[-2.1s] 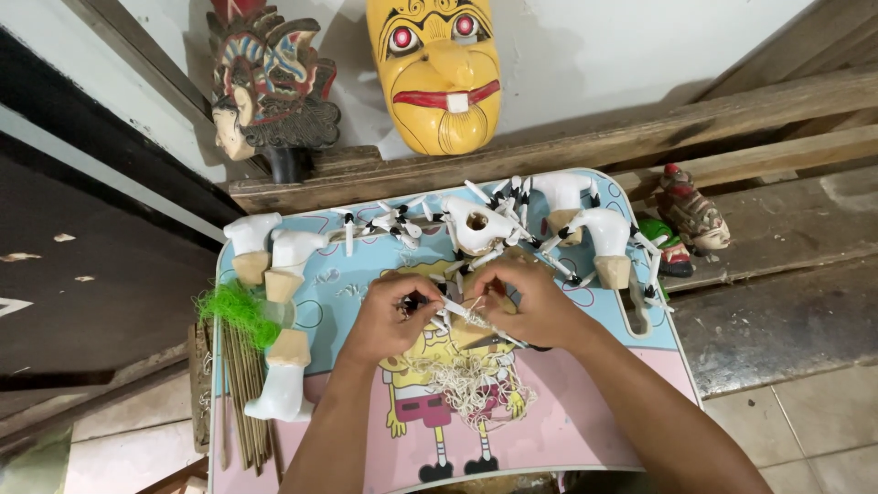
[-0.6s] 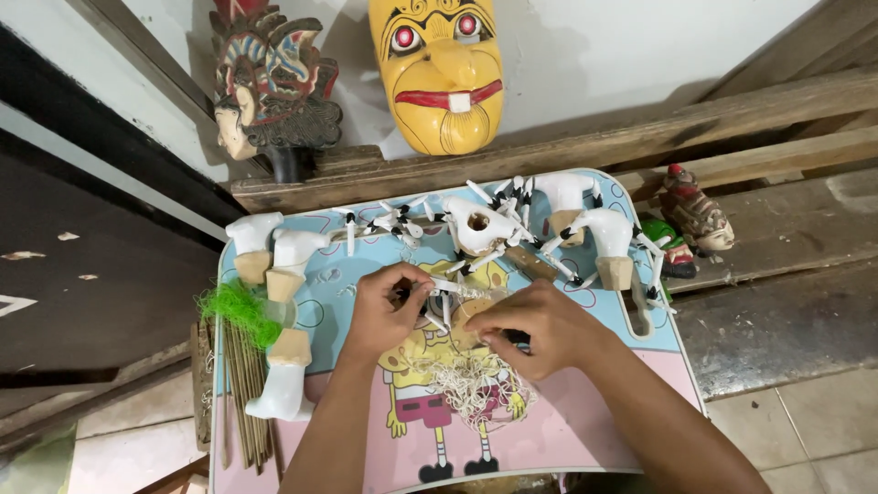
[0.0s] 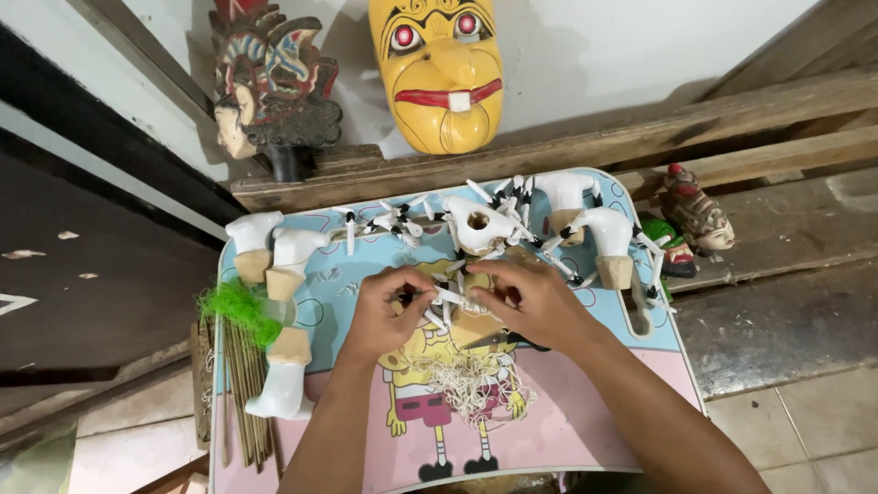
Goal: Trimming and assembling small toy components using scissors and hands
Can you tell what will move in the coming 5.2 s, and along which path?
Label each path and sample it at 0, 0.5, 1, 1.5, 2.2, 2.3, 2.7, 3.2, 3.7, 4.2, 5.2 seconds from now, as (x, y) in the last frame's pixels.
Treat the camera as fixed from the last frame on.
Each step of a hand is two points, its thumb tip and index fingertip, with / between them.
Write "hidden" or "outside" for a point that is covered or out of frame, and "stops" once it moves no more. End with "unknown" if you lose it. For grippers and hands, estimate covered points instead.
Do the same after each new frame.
white plastic fork wound with string: (464, 302) (457, 294) (461, 287) (448, 291) (474, 315) (476, 319) (478, 320) (475, 311) stops
right hand: (476, 295)/(468, 271) (468, 313)/(452, 288) (476, 347)/(441, 339) (470, 320)/(449, 308) (479, 301)/(462, 307) (477, 300)/(463, 305) (478, 305)/(466, 310) (488, 297)/(456, 296) (486, 313)/(451, 298) (482, 309)/(451, 299) (507, 291)/(493, 286)

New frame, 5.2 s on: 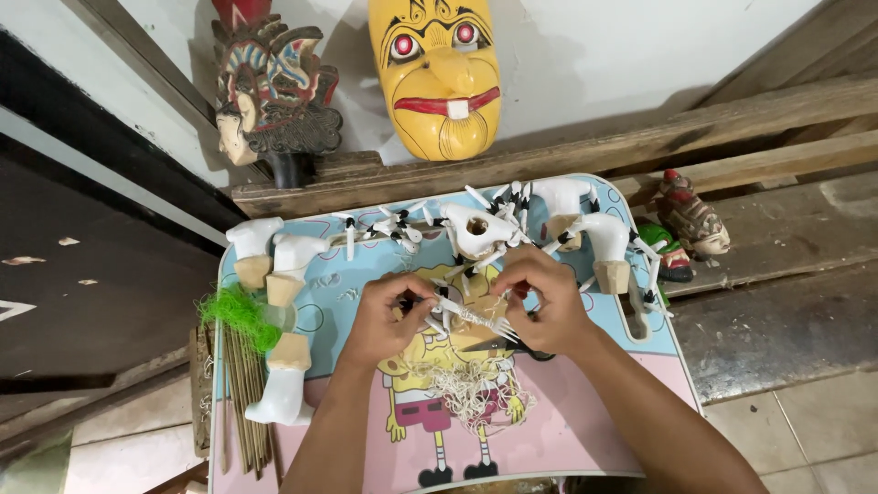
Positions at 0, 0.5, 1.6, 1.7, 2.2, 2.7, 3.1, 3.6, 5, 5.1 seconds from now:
white plastic fork wound with string: (475, 317) (476, 313) (489, 280) (494, 277) (520, 272) (476, 297) (467, 292) (471, 294) (465, 289) (465, 288)
left hand: (434, 302)/(435, 301) (431, 295)/(431, 293) (433, 301)/(435, 298) (431, 299)/(432, 298) (411, 289)/(414, 293) (412, 289)/(413, 293) (421, 298)/(421, 302) (418, 304)/(417, 307) (414, 299)/(415, 302) (414, 297)/(415, 300)
right hand: (507, 295)/(494, 290) (508, 287)/(484, 286) (501, 285)/(489, 266) (506, 280)/(498, 267) (526, 278)/(519, 270) (511, 293)/(495, 264) (501, 308)/(473, 280) (478, 290)/(480, 276) (470, 288)/(471, 285) (474, 285)/(476, 289)

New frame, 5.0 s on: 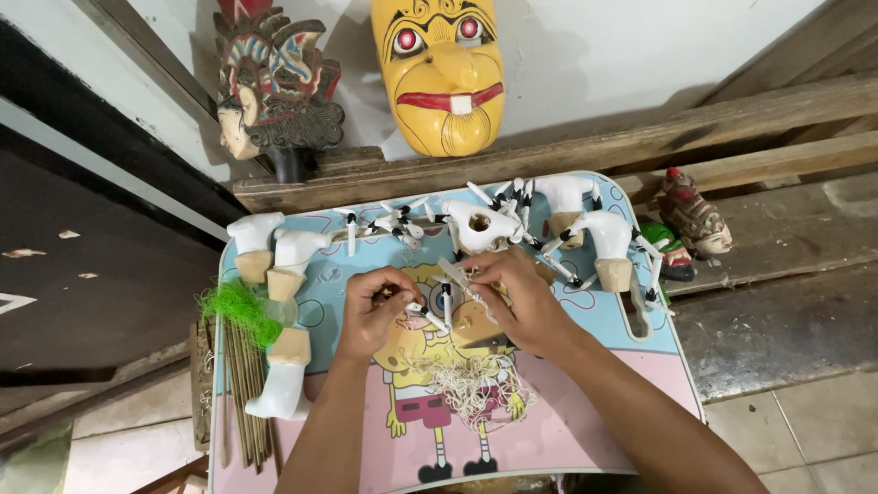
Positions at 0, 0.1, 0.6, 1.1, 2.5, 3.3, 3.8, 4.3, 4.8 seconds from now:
left hand: (415, 296)/(416, 299) (416, 293)/(416, 296) (416, 290)/(417, 295) (414, 289)/(415, 294) (416, 289)/(416, 294) (416, 287)/(417, 291) (413, 285)/(414, 288) (406, 280)/(407, 282) (404, 283)/(405, 283)
right hand: (472, 285)/(473, 282) (476, 282)/(478, 286) (470, 292)/(464, 284) (459, 310)/(468, 290) (493, 270)/(477, 266) (481, 292)/(468, 266) (472, 290)/(457, 283) (472, 286)/(465, 277) (460, 299)/(454, 296)

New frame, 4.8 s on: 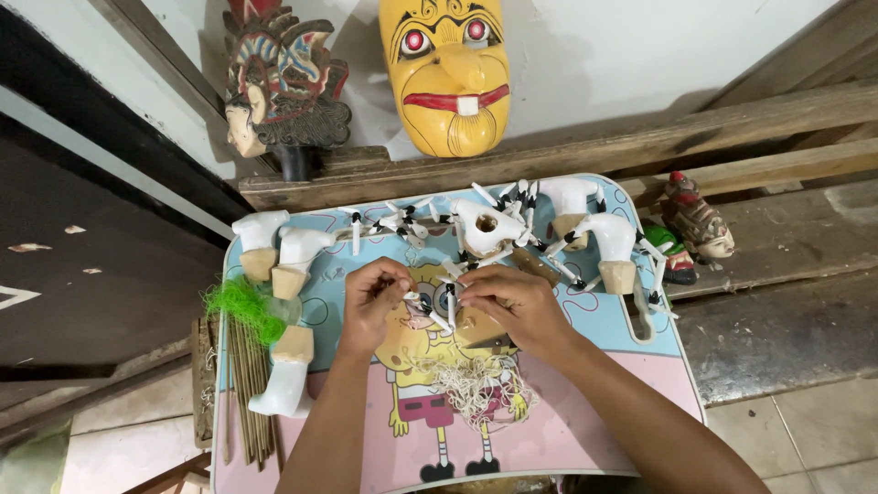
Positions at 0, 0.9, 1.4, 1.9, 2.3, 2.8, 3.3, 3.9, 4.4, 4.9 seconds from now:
white plastic fork wound with string: (457, 276) (458, 274) (458, 276) (461, 276) (481, 294) (481, 295) (479, 299) (481, 297) (468, 286) hidden
left hand: (408, 282)/(409, 282) (408, 281)/(408, 283) (408, 281)/(408, 281) (407, 280)/(408, 282) (404, 277)/(405, 278) (390, 271)/(394, 273) (382, 266)/(385, 268) (370, 259)/(371, 262) (376, 261)/(378, 264) (415, 272)/(419, 269)
right hand: (464, 299)/(458, 295) (473, 296)/(467, 286) (474, 305)/(469, 294) (476, 305)/(478, 284) (495, 272)/(493, 262) (514, 285)/(505, 280) (474, 324)/(465, 304) (483, 325)/(479, 322) (475, 324)/(497, 322) (466, 317)/(477, 297)

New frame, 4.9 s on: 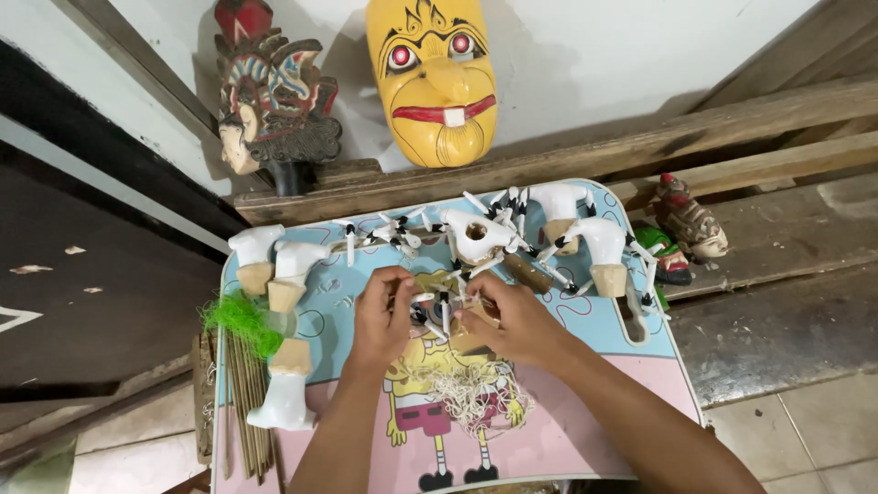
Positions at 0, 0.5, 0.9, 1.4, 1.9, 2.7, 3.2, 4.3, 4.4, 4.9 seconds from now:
white and black jointed puppet arm: (434, 327) (440, 325) (437, 323) (438, 318) (446, 317) (445, 322) (442, 329) (455, 336) (456, 338) (468, 335)
short piece of cream string: hidden hidden (473, 306) (471, 306) (464, 313) (459, 317) (455, 319) (456, 302) (456, 300) (461, 287)
left hand: (408, 281)/(412, 277) (436, 297)/(435, 291) (382, 270)/(389, 269) (419, 290)/(421, 294) (440, 311)/(437, 323) (446, 315)/(416, 334) (443, 313)/(409, 339) (417, 298)/(391, 328) (417, 298)/(393, 324) (400, 283)/(405, 299)
right hand: (459, 324)/(469, 304) (445, 322)/(442, 300) (452, 309)/(449, 297) (449, 315)/(453, 302) (452, 313)/(450, 305) (447, 323)/(443, 311) (439, 322)/(441, 315) (463, 305)/(465, 301) (467, 302)/(467, 301) (478, 286)/(476, 283)

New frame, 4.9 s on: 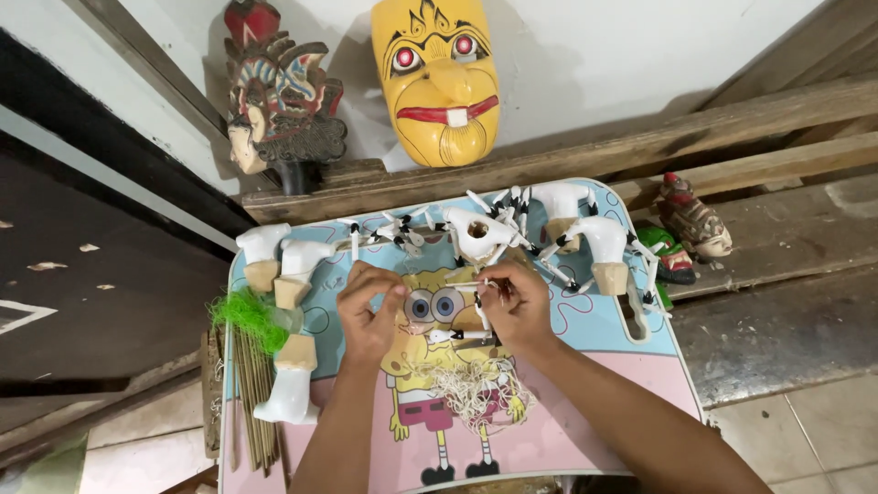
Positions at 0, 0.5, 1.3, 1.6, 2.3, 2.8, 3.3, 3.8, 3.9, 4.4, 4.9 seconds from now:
short piece of cream string: (462, 285) (464, 286) (461, 286) (458, 286) (462, 290) (466, 287) (467, 284) (484, 283) (484, 283) (485, 298) (492, 302)
left hand: (403, 281)/(407, 297) (389, 274)/(400, 287) (372, 270)/(384, 281) (365, 270)/(376, 279) (368, 266)/(379, 277) (366, 267)/(376, 276) (371, 266)/(382, 276) (406, 272)/(407, 283) (412, 273)/(413, 283) (401, 275)/(401, 289) (408, 292)/(405, 308)
right hand: (479, 285)/(477, 282) (478, 287)/(474, 283) (471, 291)/(473, 279) (468, 289)/(467, 278) (478, 296)/(467, 288) (478, 289)/(471, 278) (485, 291)/(481, 285) (517, 278)/(515, 276) (520, 277)/(518, 275) (512, 300)/(503, 304) (533, 284)/(522, 301)

